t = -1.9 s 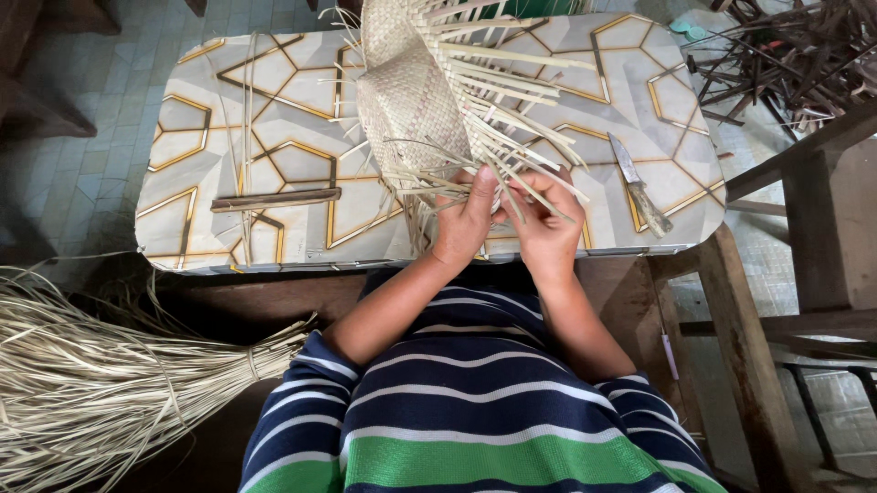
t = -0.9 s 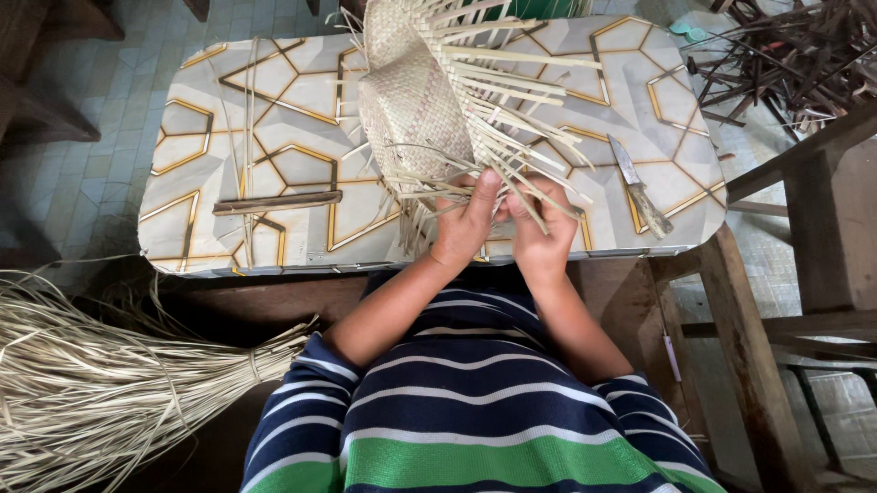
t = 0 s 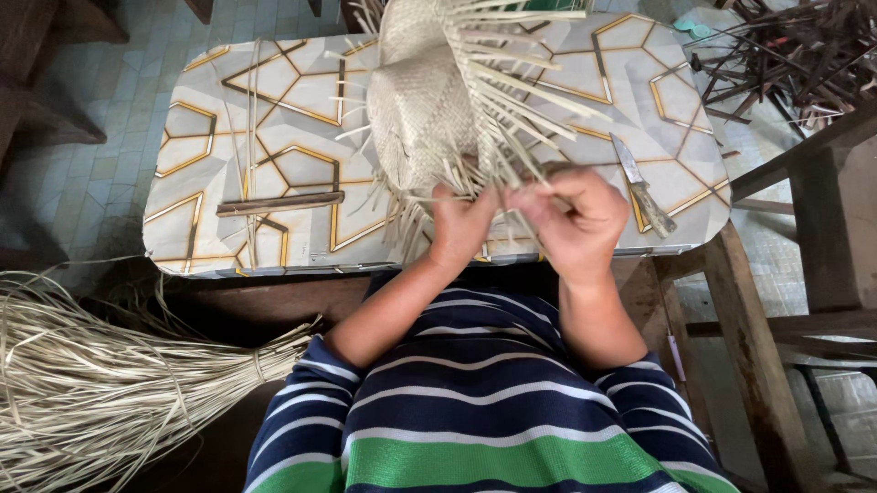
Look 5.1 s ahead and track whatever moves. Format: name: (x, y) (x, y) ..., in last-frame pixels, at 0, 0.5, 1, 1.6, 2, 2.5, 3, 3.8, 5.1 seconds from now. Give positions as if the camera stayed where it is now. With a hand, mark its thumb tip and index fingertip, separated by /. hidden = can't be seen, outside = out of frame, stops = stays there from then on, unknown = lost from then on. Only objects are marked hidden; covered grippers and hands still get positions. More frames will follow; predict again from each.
woven straw hat: (436, 107) (417, 105) (426, 104) (423, 105) (426, 104) (438, 101) (444, 106) (442, 105) (417, 106)
left hand: (501, 183)/(497, 181) (468, 151)/(469, 142) (487, 156)/(492, 158) (493, 164)/(503, 183) (487, 157)/(507, 190) (497, 158)/(510, 178) (511, 167)/(524, 200) (515, 169)/(525, 202) (507, 172)/(489, 169)
right hand: (508, 191)/(528, 195) (489, 202)/(496, 179) (500, 194)/(499, 198) (503, 192)/(501, 197) (504, 188)/(509, 180) (510, 191)/(516, 193) (519, 180)/(521, 179) (519, 177)/(520, 184) (500, 248)/(511, 240)

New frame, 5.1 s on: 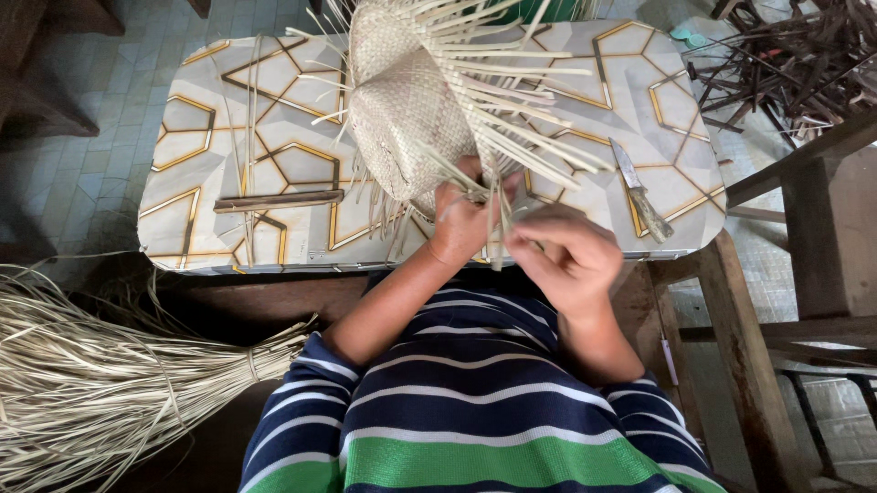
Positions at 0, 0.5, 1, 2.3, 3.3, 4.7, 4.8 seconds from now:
woven straw hat: (425, 110) (401, 109) (382, 128) (371, 124) (355, 152) stops
left hand: (511, 177)/(493, 173) (481, 166)/(458, 158) (479, 198)/(459, 206) (451, 180)/(435, 182) (418, 182)/(432, 181) (438, 206)/(434, 199) (439, 205)/(434, 199)
right hand: (506, 253)/(517, 246) (595, 414)/(553, 422) (612, 363)/(590, 368) (494, 438)/(462, 442) (436, 211)/(438, 201) (425, 200)/(442, 200) (433, 200)/(448, 207)

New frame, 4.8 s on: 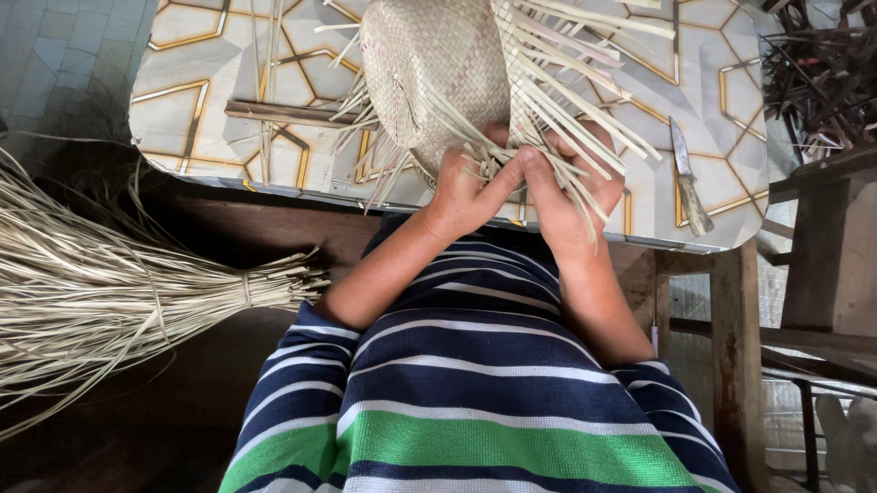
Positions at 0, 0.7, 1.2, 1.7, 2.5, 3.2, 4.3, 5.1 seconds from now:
woven straw hat: (449, 74) (447, 68) (457, 65) (458, 68) (458, 72) (459, 68) (477, 71) (488, 70)
left hand: (537, 150)/(524, 142) (520, 153)/(516, 136) (508, 127)/(518, 135) (530, 154)/(516, 123) (529, 157)/(521, 137) (533, 159)/(522, 130) (520, 145)/(533, 133) (528, 145)/(536, 134)
right hand: (530, 143)/(544, 154) (536, 147)/(538, 145) (545, 141)/(546, 137) (542, 155)/(565, 154) (524, 174)/(539, 197) (545, 168)/(540, 181) (538, 182)/(539, 203) (511, 208)/(538, 223)

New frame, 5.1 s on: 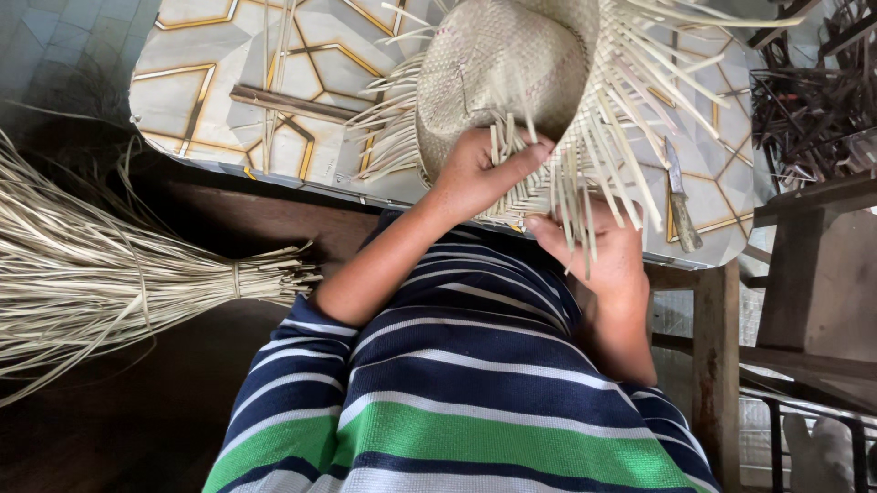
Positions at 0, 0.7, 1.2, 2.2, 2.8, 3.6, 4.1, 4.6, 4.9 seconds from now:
woven straw hat: (510, 77) (519, 85) (520, 85) (521, 83) (514, 73) (517, 71) (534, 72) (535, 82) (444, 28)
left hand: (544, 152)/(552, 142) (547, 185)/(557, 142) (550, 186)/(560, 146) (561, 164)/(564, 133) (553, 158)/(552, 117) (549, 156)/(549, 119) (562, 162)/(564, 120) (564, 167)/(568, 127) (494, 113)/(501, 79)
right hand: (522, 212)/(547, 229) (584, 175)/(593, 146) (591, 153)/(623, 161) (602, 117)/(639, 129) (591, 177)/(615, 180) (566, 191)/(584, 195) (531, 216)/(550, 211) (626, 331)/(633, 312) (627, 295)/(624, 296)

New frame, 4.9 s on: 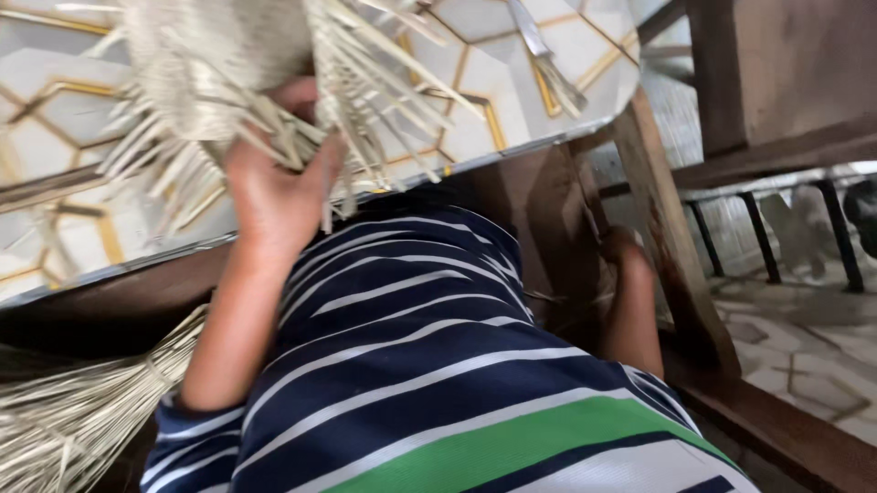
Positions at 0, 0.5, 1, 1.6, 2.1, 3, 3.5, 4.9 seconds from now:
woven straw hat: (240, 62) (274, 74) (346, 62) (318, 63) (320, 68) (326, 62) (328, 59) (320, 60)
small pink-handled weaving tool: hidden hidden (610, 290) (447, 157) (435, 159) stops
left hand: (341, 128)/(327, 94) (368, 138)/(357, 106) (400, 112)/(402, 96) (372, 98)/(372, 104) (370, 100)/(372, 107) (412, 121)/(387, 84) (399, 115)/(381, 85) (393, 105)/(380, 87)
right hand: (601, 240)/(600, 242) (599, 236)/(610, 245) (606, 297)/(611, 290) (453, 168)/(443, 141) (434, 152)/(418, 127) (444, 156)/(422, 128) (440, 154)/(422, 124) (442, 162)/(424, 131)

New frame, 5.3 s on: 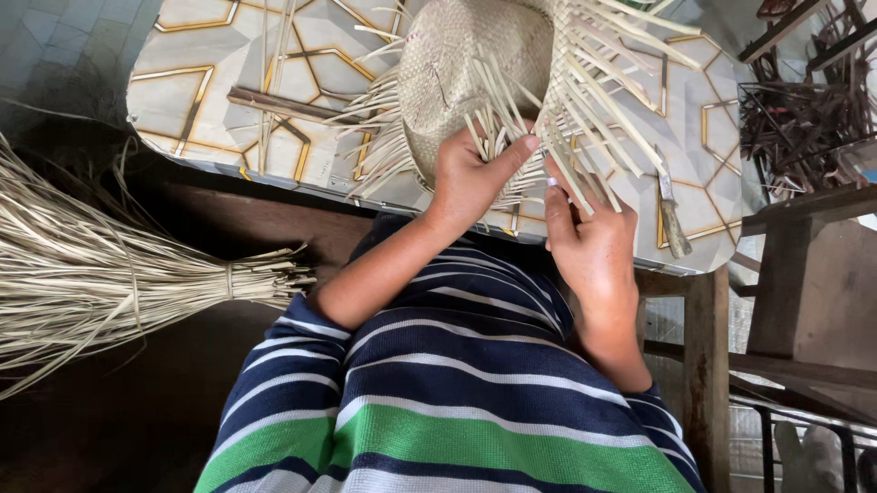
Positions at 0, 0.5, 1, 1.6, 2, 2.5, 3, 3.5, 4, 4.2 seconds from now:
woven straw hat: (488, 74) (482, 75) (484, 76) (500, 76) (500, 72) (514, 68) (511, 71) (509, 76) (502, 82) (501, 81)
small pink-handled weaving tool: (552, 182) (546, 179) (552, 180) (563, 159) (562, 171) (566, 172) (558, 184) (563, 192) (557, 192) (551, 182)
left hand: (533, 136)/(526, 121) (531, 130)/(525, 118) (533, 131)/(526, 120) (567, 270)/(572, 270) (539, 131)/(552, 116) (572, 140)/(582, 130) (548, 153)/(556, 146) (546, 155)/(538, 144) stops
right hand: (558, 187)/(549, 155) (547, 182)/(543, 159) (559, 170)/(552, 151) (570, 171)/(568, 148) (565, 175)/(563, 154) (574, 179)/(571, 161) (561, 184)/(565, 168) (570, 182)/(568, 168) (559, 187)/(554, 172) (553, 184)/(553, 169)

